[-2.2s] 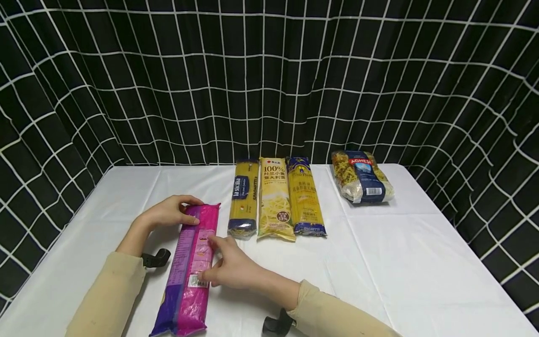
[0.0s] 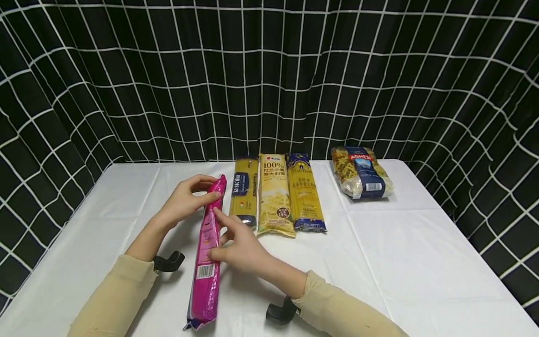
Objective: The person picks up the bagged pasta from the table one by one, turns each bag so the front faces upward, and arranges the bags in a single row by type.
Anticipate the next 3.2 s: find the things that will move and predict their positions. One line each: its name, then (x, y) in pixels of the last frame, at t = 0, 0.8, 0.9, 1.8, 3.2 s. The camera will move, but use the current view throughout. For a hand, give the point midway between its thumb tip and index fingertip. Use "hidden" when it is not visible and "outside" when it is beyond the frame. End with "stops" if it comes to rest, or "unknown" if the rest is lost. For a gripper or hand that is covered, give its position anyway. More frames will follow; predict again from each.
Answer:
pink and purple spaghetti bag: (207, 251) (203, 247) (203, 247) (213, 233) (209, 221)
left hand: (235, 187) (225, 182) (225, 182) (234, 179) (222, 179)
right hand: (229, 224) (235, 212) (234, 212) (247, 198) (243, 186)

